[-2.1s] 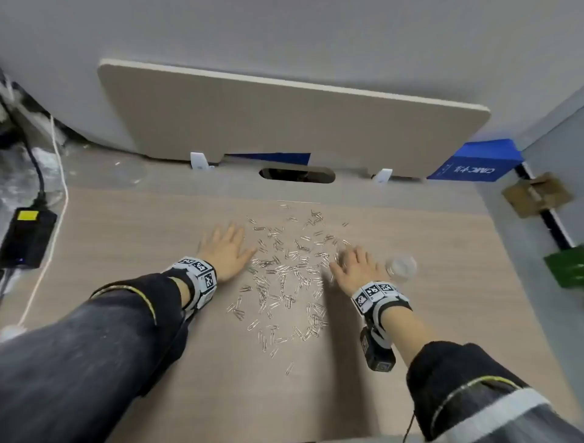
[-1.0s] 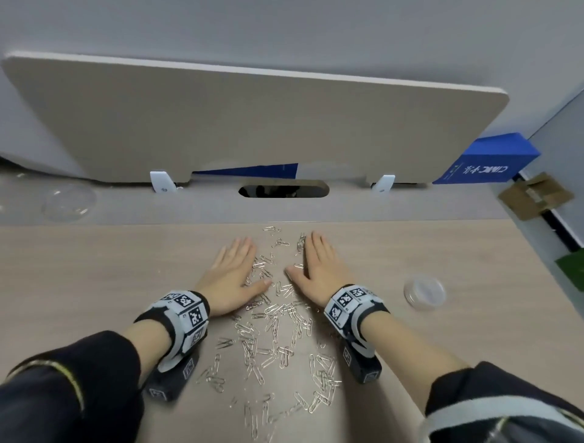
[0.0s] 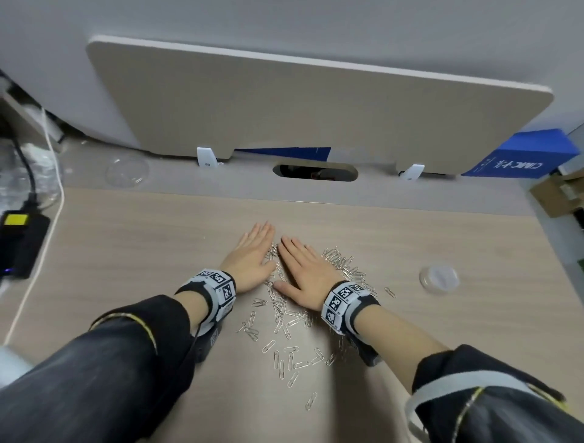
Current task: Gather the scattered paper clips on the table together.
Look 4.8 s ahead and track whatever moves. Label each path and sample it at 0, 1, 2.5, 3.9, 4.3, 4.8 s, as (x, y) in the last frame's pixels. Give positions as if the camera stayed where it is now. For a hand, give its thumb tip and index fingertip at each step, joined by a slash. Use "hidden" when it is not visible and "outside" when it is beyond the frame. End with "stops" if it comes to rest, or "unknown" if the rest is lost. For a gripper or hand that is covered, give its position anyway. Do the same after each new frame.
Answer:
silver paper clips: (285, 306) (305, 291) (313, 306) (306, 315) (304, 309) (304, 309)
left hand: (272, 261)/(273, 225) (302, 293)/(300, 257) (312, 293)/(306, 264) (261, 369)/(280, 377) (264, 393)/(278, 404) (231, 365)/(246, 372)
right hand: (274, 284)/(281, 244) (305, 292)/(319, 258) (311, 310)/(329, 279) (346, 360)/(327, 363) (320, 390)/(292, 391) (293, 377)/(259, 378)

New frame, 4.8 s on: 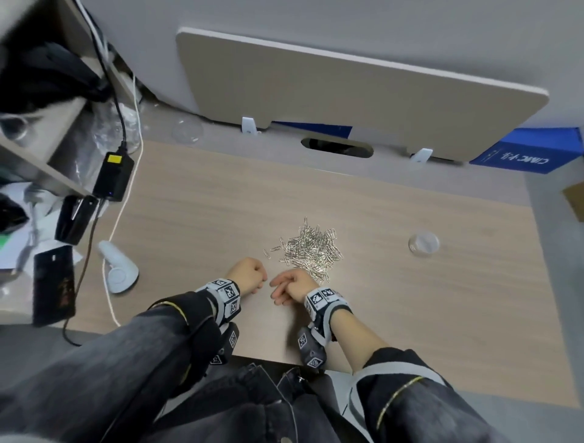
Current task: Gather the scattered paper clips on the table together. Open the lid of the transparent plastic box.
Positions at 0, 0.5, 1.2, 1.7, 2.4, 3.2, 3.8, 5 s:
silver paper clips: (310, 248) (314, 249) (309, 245) (314, 246) (327, 256) (327, 256) (327, 256) (300, 243)
round transparent plastic box: (423, 245) (423, 245) (423, 245) (423, 245) (428, 244) (355, 229) (305, 231) (281, 246)
round transparent plastic lid: (425, 242) (425, 242) (425, 242) (425, 242) (432, 242) (363, 222) (349, 225) (353, 225)
left hand: (254, 277)/(265, 282) (285, 251)/(289, 259) (277, 239)/(281, 238) (295, 229)/(296, 214) (348, 219)/(356, 221) (358, 211)/(365, 226) (304, 224)/(313, 230) (275, 230)/(286, 240)
right hand: (297, 291)/(273, 288) (328, 280)/(315, 277) (341, 248)/(338, 243) (341, 238)/(342, 231) (395, 233)/(398, 222) (357, 223)/(361, 214) (336, 232)/(347, 218) (310, 245)/(309, 239)

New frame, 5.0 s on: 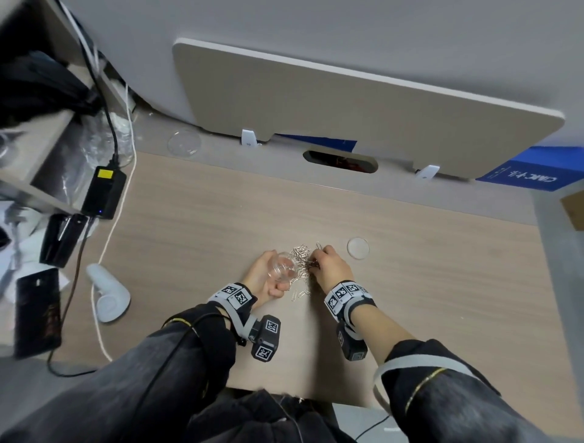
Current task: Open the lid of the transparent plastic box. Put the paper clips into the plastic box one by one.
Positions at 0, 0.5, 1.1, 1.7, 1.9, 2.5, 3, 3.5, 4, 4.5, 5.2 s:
silver paper clips: (302, 264) (316, 283) (294, 269) (299, 274) (304, 275) (324, 282) (322, 272) (316, 270) (312, 262) (306, 263) (306, 262)
round transparent plastic box: (282, 269) (293, 264) (268, 265) (267, 269) (273, 267) (310, 268) (302, 264) (302, 270) (297, 273) (307, 278) (282, 275)
left hand: (276, 254)/(288, 266) (285, 247)/(299, 258) (256, 252)/(277, 259) (258, 247)/(277, 266) (273, 244)/(282, 261) (310, 244)/(323, 257) (303, 242)/(307, 256) (304, 251)/(309, 264) (298, 255)/(298, 263) (310, 257)/(322, 272) (283, 254)/(282, 261)
right hand: (312, 269)/(311, 262) (302, 265)/(301, 258) (298, 291)/(290, 251) (306, 272)/(307, 269) (309, 264)/(313, 261) (310, 261)/(312, 257) (336, 250)/(330, 248) (312, 295)/(322, 265) (331, 278)/(325, 273) (311, 274)/(307, 272) (313, 283)/(306, 288)

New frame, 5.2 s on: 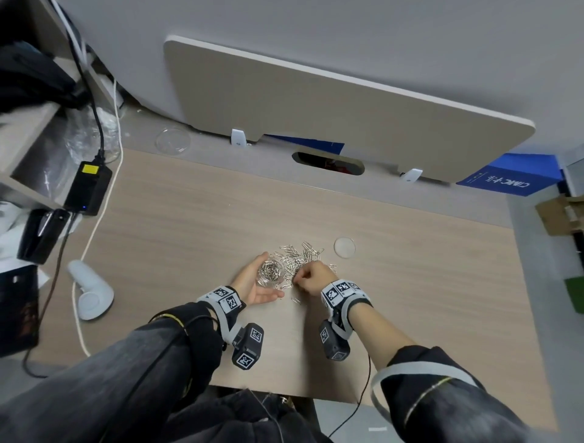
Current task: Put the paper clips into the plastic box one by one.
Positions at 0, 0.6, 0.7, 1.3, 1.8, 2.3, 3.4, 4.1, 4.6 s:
silver paper clips: (294, 260) (295, 260) (300, 262) (293, 257) (287, 260) (293, 268) (291, 270) (281, 269) (291, 274)
round transparent plastic box: (270, 272) (272, 269) (273, 268) (269, 266) (265, 267) (275, 265) (271, 263) (266, 270) (280, 264)
left hand: (271, 251)/(270, 260) (268, 246)/(268, 255) (269, 245)/(268, 254) (265, 245)/(265, 254) (262, 246)/(262, 255) (271, 245)/(269, 253) (263, 243)/(273, 256) (266, 288)/(273, 263) (287, 287)/(290, 259)
right hand: (300, 281)/(293, 286) (308, 276)/(296, 273) (327, 267)/(321, 263) (295, 268)/(307, 251) (292, 267)/(294, 255) (302, 262)/(303, 260) (292, 293)/(295, 256) (302, 274)/(296, 272) (285, 263)/(282, 261)

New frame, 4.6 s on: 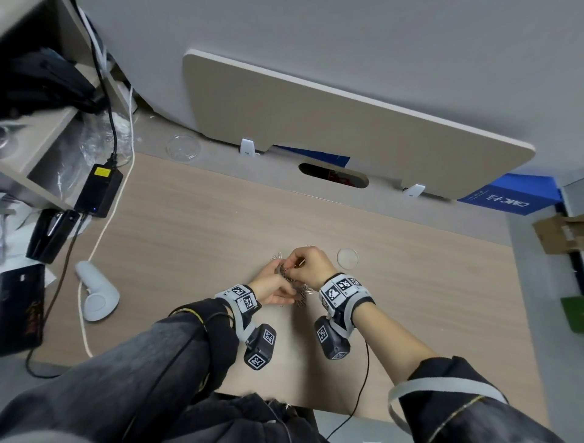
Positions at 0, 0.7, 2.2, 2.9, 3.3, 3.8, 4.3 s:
silver paper clips: (296, 283) (279, 274) (286, 278) (294, 273) (292, 280) (295, 273) (304, 278)
round transparent plastic box: (285, 273) (256, 268) (249, 266) (269, 266) (271, 271) (282, 273) (284, 273)
left hand: (291, 297)/(295, 268) (261, 290)/(262, 260) (256, 284)/(253, 257) (274, 284)/(273, 258) (276, 291)/(277, 264) (284, 295)/(289, 266) (285, 297)/(289, 266)
right hand: (290, 272)/(287, 270) (299, 298)/(283, 303) (300, 282)/(293, 276) (309, 292)/(295, 271) (308, 275)/(302, 271) (298, 266)/(297, 263) (310, 260)/(298, 261)

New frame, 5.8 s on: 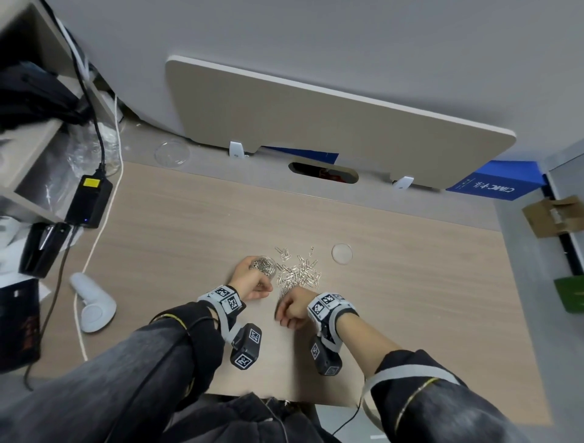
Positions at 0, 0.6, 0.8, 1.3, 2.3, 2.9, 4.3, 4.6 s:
silver paper clips: (297, 273) (293, 268) (291, 267) (283, 261) (284, 262) (283, 261) (293, 279) (290, 279)
round transparent plastic box: (263, 269) (259, 270) (261, 270) (258, 272) (266, 268) (248, 272) (264, 275) (260, 277)
left hand: (267, 290)/(267, 260) (263, 291)/(264, 262) (264, 291)/(265, 263) (261, 291)/(264, 264) (269, 292)/(272, 263) (253, 294)/(254, 265) (268, 296)/(270, 268) (265, 300)/(267, 271)
right hand: (295, 313)/(279, 322) (309, 268)/(323, 261) (281, 281)/(310, 265) (301, 270)/(297, 264) (298, 265)/(294, 272) (290, 278)/(276, 278) (303, 301)/(291, 261) (300, 281)/(297, 270)

